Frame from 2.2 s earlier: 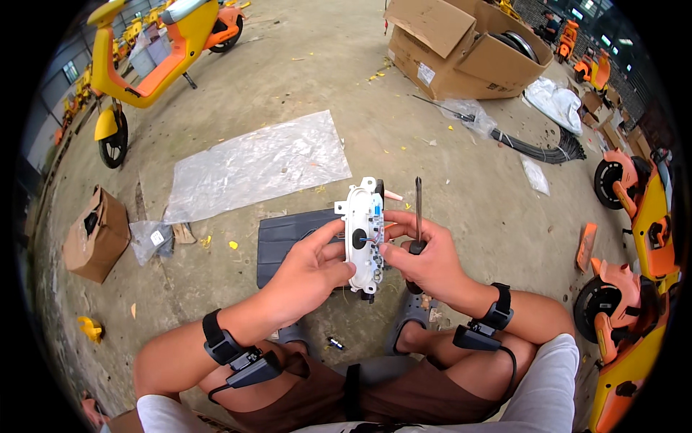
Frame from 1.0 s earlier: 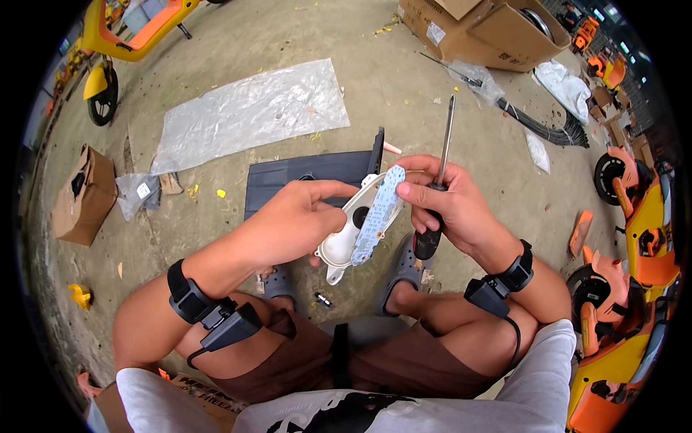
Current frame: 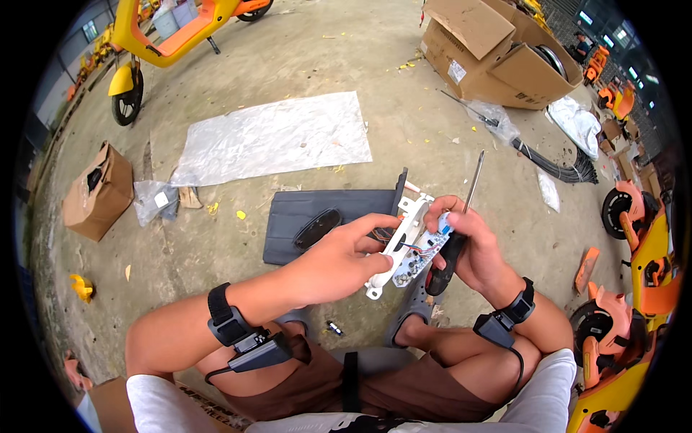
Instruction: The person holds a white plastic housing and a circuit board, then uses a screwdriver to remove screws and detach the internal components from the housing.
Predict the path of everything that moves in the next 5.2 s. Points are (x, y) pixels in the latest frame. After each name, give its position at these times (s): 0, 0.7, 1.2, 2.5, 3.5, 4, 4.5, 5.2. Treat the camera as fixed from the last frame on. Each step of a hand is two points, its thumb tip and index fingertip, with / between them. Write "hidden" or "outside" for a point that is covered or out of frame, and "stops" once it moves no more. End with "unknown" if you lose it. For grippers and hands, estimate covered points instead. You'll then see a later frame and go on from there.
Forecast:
white plastic housing: (398, 245) (397, 245) (389, 249) (382, 244) (376, 255) (395, 234) (401, 240) (405, 240)
oval circuit board: (423, 250) (416, 253) (409, 251) (413, 242) (391, 258) (396, 234) (401, 240) (405, 240)
red and black screwdriver: (456, 236) (459, 238) (464, 239) (450, 238) (439, 263) (468, 236) (468, 236) (475, 233)
left hand: (391, 259)/(400, 227) (386, 253)/(396, 228) (385, 246)/(398, 232) (382, 232)/(388, 229) (388, 263)/(394, 246) (386, 246)/(389, 221) (389, 254)/(394, 227) (394, 256)/(399, 227)
right hand: (454, 217)/(434, 210) (444, 210)/(431, 216) (440, 219)/(429, 225) (416, 249)/(419, 200) (411, 283)/(398, 251) (432, 227)/(425, 209) (433, 228)/(424, 222) (438, 228)/(428, 219)

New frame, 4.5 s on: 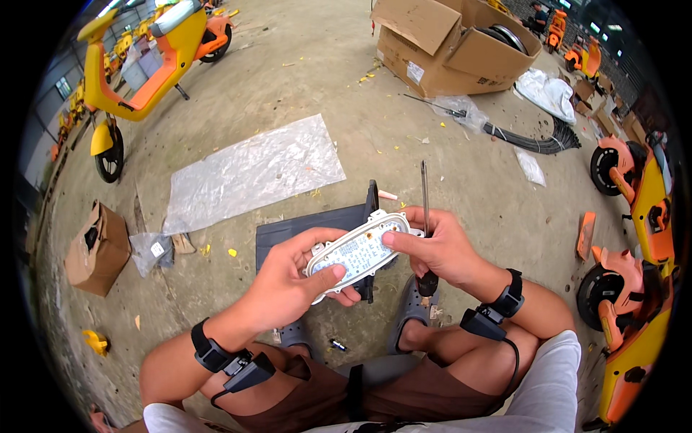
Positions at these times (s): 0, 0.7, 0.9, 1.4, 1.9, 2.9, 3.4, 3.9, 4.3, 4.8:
white plastic housing: (360, 253) (363, 252) (360, 252) (363, 252) (364, 242) (344, 239) (259, 225) (252, 224) (290, 240) (364, 249)
oval circuit board: (360, 253) (363, 252) (360, 253) (364, 252) (366, 240) (341, 235) (256, 217) (249, 218) (284, 235) (363, 247)
red and black screwdriver: (427, 236) (433, 232) (432, 232) (434, 233) (435, 229) (444, 205) (561, 247) (476, 329) (485, 330) (508, 227)
white perforated oval plate: hidden hidden hidden hidden hidden hidden (503, 316) (462, 333) (469, 329) (457, 230)
left hand: (347, 268)/(352, 242) (352, 270)/(356, 241) (352, 269)/(356, 239) (354, 265)/(358, 241) (354, 253)/(360, 229) (327, 228)/(340, 233) (235, 225)/(255, 233) (230, 226)/(245, 218) (274, 233)/(285, 233) (349, 258)/(355, 235)
right hand: (387, 236)/(383, 231) (391, 235)/(385, 228) (390, 235)/(386, 228) (395, 233)/(387, 229) (398, 218)/(395, 218) (428, 164)/(410, 165) (581, 204)/(572, 197) (468, 337)/(474, 332) (470, 327)/(479, 322) (468, 231)/(457, 178)

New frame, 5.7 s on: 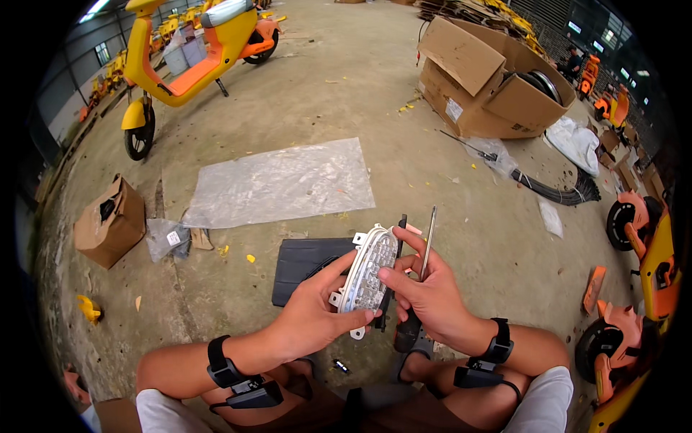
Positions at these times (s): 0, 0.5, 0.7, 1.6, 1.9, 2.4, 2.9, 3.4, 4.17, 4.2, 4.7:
white plastic housing: (358, 279) (365, 280) (368, 277) (367, 279) (365, 280) (365, 278) (357, 277) (353, 278) (354, 263) (351, 260) (375, 308)
oval circuit board: (361, 280) (369, 279) (371, 277) (370, 280) (367, 280) (362, 281) (357, 282) (357, 284) (376, 293) (375, 295) (421, 283)
red and black screwdriver: (419, 287) (425, 277) (429, 276) (428, 278) (425, 280) (430, 274) (428, 275) (419, 279) (444, 276) (448, 279) (515, 275)
white perforated oval plate: (374, 276) (379, 279) (381, 277) (382, 279) (380, 279) (378, 278) (370, 283) (365, 284) (378, 294) (378, 300) (420, 300)
left hand: (375, 314)/(366, 252) (373, 331)/(372, 253) (375, 331)/(373, 251) (375, 336)/(374, 251) (377, 338)/(374, 250) (374, 329)/(370, 249) (347, 281)/(362, 246) (352, 294)/(359, 250) (336, 254)/(351, 243) (333, 248)/(348, 240) (366, 258)/(354, 287)
right hand: (385, 273)/(395, 236) (396, 253)/(394, 241) (402, 250)/(399, 242) (407, 246)/(397, 238) (394, 259)/(391, 235) (389, 275)/(394, 236) (383, 283)/(390, 236) (376, 292)/(388, 231) (402, 299)/(408, 280) (408, 302)/(413, 284) (461, 293)/(459, 287)

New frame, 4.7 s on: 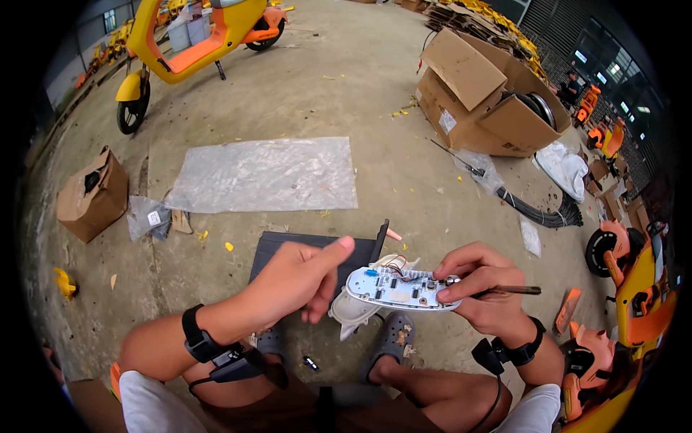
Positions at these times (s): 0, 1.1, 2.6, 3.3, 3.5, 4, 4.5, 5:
white plastic housing: (355, 310) (366, 235) (354, 245) (344, 246) (349, 251) (381, 250) (379, 289) (390, 302)
oval circuit board: (402, 289) (382, 274) (384, 287) (380, 286) (381, 283) (377, 277) (377, 315) (369, 303)
red and black screwdriver: (495, 290) (457, 287) (468, 290) (466, 291) (461, 292) (452, 294) (442, 312) (434, 297)
white perforated oval plate: (400, 305) (385, 260) (384, 273) (382, 273) (379, 269) hidden hidden hidden
left hand: (349, 259)/(335, 287) (350, 269)/(354, 266) (350, 291)/(353, 284) (346, 289)/(351, 282) (351, 292)/(358, 267) (352, 293)/(360, 250) (351, 322)/(366, 287) (352, 319)/(361, 282)
right hand: (440, 302)/(440, 297) (416, 285)/(410, 259) (420, 294)/(417, 267) (421, 292)/(415, 267) (423, 286)/(416, 260) (412, 297)/(412, 264) (417, 329)/(393, 285) (395, 317)/(389, 297)

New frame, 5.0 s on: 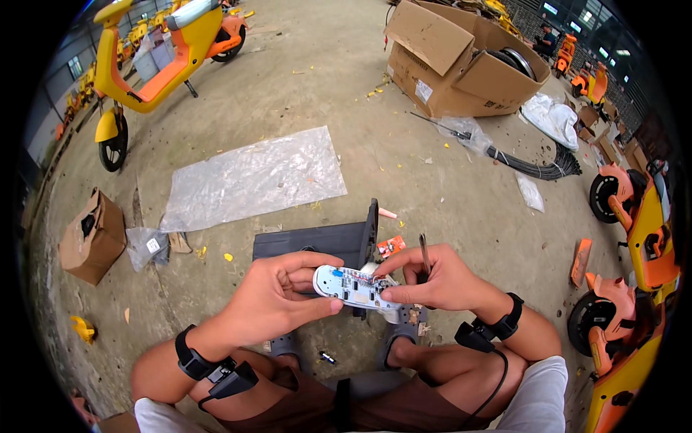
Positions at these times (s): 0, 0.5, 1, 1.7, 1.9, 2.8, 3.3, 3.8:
white plastic housing: (378, 284) (384, 303) (366, 278) (348, 283) (340, 289) (344, 302) (346, 284) (360, 321)
oval circuit board: (357, 288) (384, 248) (370, 240) (354, 242) (346, 248) (346, 251) (344, 256) (351, 265)
red and black screwdriver: (426, 271) (430, 262) (416, 259) (424, 255) (432, 253) (430, 256) (429, 260) (430, 264)
white perforated oval plate: hidden (320, 239) (352, 278) (351, 229) (347, 232) (343, 238) (343, 246) (350, 256)
left hand: (338, 307)/(344, 267) (318, 274)/(300, 238) (339, 272)/(349, 244) (320, 250)/(326, 237) (310, 247)/(315, 238) (310, 248)/(319, 245) (311, 256)/(321, 248) (316, 265)/(327, 256)
right hand: (388, 298)/(379, 278) (389, 262)/(394, 262) (373, 251)/(379, 260) (386, 241)/(387, 251) (389, 248)/(394, 230) (387, 256)/(385, 230) (394, 247)/(382, 252) (398, 249)/(382, 251)

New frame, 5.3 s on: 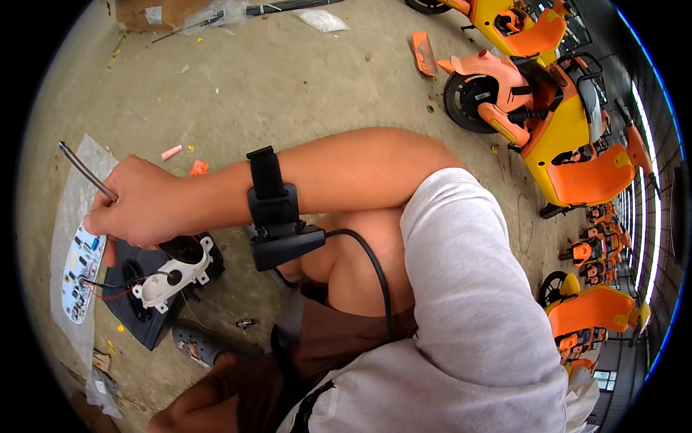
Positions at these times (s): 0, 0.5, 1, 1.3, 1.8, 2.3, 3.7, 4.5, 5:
white plastic housing: (175, 276) (147, 281) (159, 268) (151, 280) (151, 274) (139, 303) (147, 331) (135, 317) (155, 364)
oval circuit board: (82, 273) (79, 269) (79, 271) (80, 269) (82, 270) (98, 279) (118, 314) (113, 312) (111, 309)
red and black screwdriver: (111, 195) (111, 194) (110, 197) (111, 195) (112, 196) (138, 204) (116, 239) (118, 241) (125, 240)
left hand: (168, 409)/(111, 395) (173, 417)/(118, 406) (176, 419)/(127, 414) (179, 421)/(132, 416) outside/(132, 432) unknown
right hand: (94, 226)/(104, 244) (92, 225)/(104, 242) (94, 226)/(104, 242) (94, 225)/(105, 239) (97, 226)/(110, 242) (99, 223)/(108, 237) (87, 241)/(122, 277) (88, 244)/(124, 272) (103, 277)/(110, 272)

